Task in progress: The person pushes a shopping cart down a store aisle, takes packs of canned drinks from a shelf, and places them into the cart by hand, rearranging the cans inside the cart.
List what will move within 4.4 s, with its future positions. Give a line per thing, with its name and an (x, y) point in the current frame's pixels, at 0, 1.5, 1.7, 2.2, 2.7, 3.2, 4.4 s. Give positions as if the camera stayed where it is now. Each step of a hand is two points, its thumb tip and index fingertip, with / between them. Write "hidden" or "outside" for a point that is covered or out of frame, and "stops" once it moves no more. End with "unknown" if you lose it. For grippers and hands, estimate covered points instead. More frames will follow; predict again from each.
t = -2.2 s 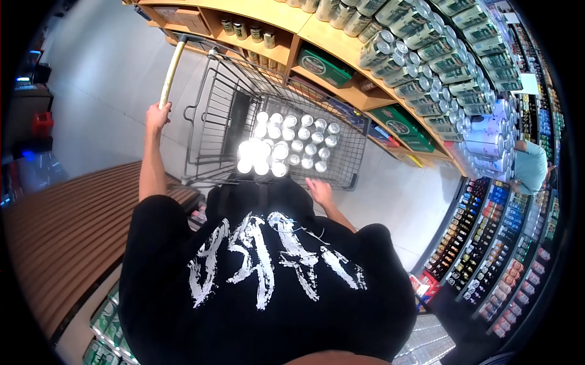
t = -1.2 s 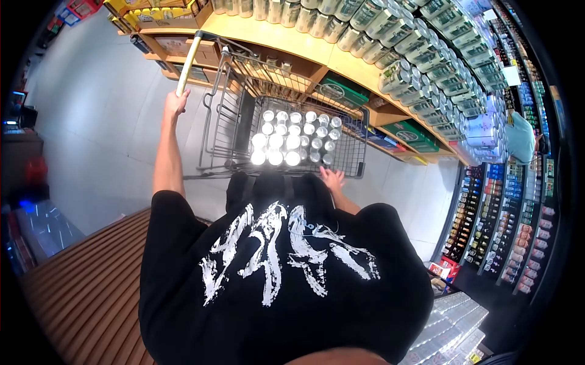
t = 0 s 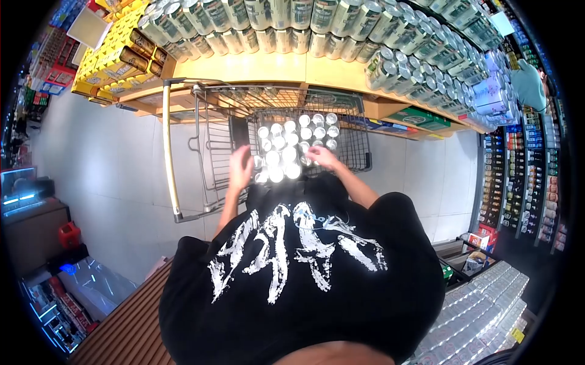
metal shopping cart: (274, 141) (274, 141) (274, 141) (274, 141) (274, 141) (274, 141) (275, 155)
six-pack of cans: (277, 165) (337, 76) (339, 71) (341, 66) (350, 62) stops
left hand: (251, 158)/(246, 145) (326, 65)/(310, 54) (328, 58)/(313, 49) (330, 52)/(314, 46) (342, 49)/(325, 43) (269, 95)/(262, 83) (167, 163)/(161, 164)
right hand: (306, 154)/(308, 150) (352, 67)/(359, 61) (354, 61)/(368, 57) (355, 60)/(371, 54) (345, 75)/(347, 53) (370, 139)/(371, 129) (357, 179)/(356, 182)

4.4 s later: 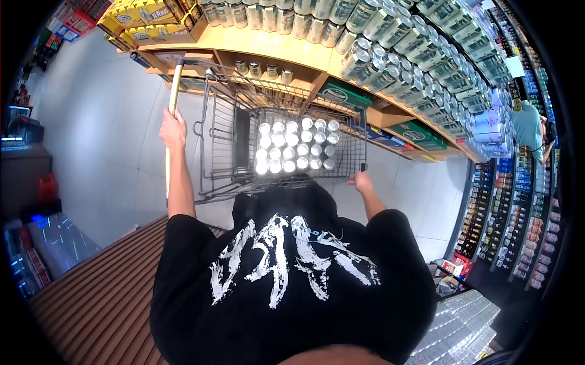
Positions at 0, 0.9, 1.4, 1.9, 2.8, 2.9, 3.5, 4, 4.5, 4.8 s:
metal shopping cart: (279, 137) (265, 139) (253, 129) (246, 119) stops
six-pack of cans: (315, 157) (315, 157) (315, 157) (315, 157) (315, 157) (315, 157) (276, 155) (285, 157) stops
left hand: (177, 110)/(170, 111) (158, 113)/(153, 111) (147, 104)/(143, 102) (144, 91)/(141, 89) (135, 66)/(131, 63) (162, 62)/(163, 60) (267, 126)/(267, 125) (276, 136)/(270, 129) (280, 132)/(268, 124) (275, 124)/(271, 112)
right hand: (354, 175)/(352, 179) (335, 182)/(334, 177) (324, 172)/(330, 168) (312, 166)/(320, 159) (298, 135)/(300, 133) (293, 134)/(295, 130) (291, 135)/(299, 129) (303, 132)/(309, 132) (304, 141)/(310, 135) (303, 135)/(315, 137)

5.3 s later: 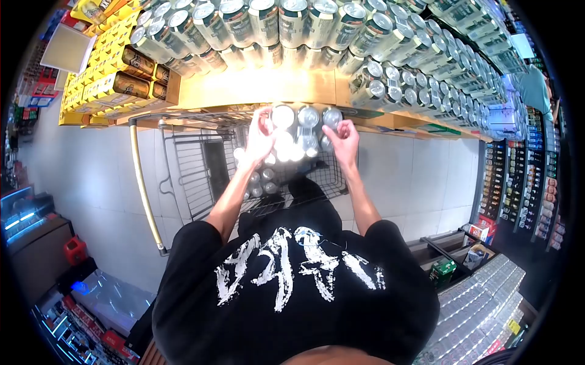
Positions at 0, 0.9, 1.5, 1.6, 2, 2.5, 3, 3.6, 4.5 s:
six-pack of cans: (306, 130) (317, 80) (330, 72) stops
left hand: (283, 130)/(273, 110) (297, 70)/(283, 60) (300, 68)/(286, 63) (275, 90)/(271, 85) (241, 187)/(240, 187) (244, 190)/(242, 185) (243, 181)/(240, 180) (246, 180)/(239, 181) (250, 191)/(239, 188)
right hand: (325, 127)/(338, 130) (321, 85)/(329, 73) (321, 93)/(322, 75) (330, 101)/(330, 86) (301, 184)/(299, 179) (301, 195)/(302, 192) (277, 187)/(277, 183) (261, 189)/(264, 178) (269, 191)/(281, 186)

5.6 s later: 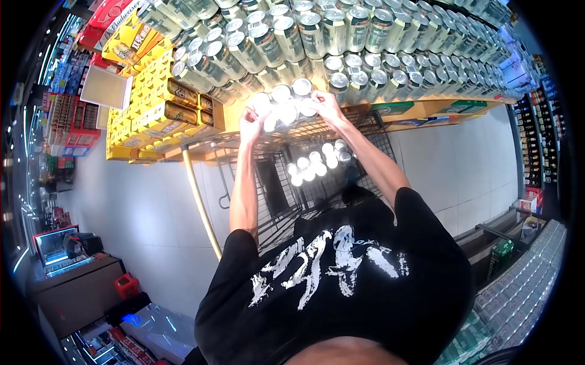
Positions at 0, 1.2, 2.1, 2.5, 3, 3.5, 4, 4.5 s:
six-pack of cans: (283, 105) (295, 86) stops
six-pack of cans: (304, 170) (304, 170) (305, 170) (303, 171) (304, 170) (304, 176) (301, 182) (247, 140)
left hand: (268, 112)/(256, 118) (278, 84)/(271, 88) (291, 186)/(285, 182) (294, 177)/(285, 173) (296, 175)/(285, 171) (297, 179)/(284, 177) (291, 189)/(278, 189) (235, 158)/(221, 166)
right hand: (306, 102)/(319, 103) (310, 108)/(309, 90) (318, 177)/(317, 169) (313, 176)/(312, 168) (313, 167)/(314, 164) (315, 177)/(321, 174) (315, 186)/(330, 180) (271, 149)/(290, 148)

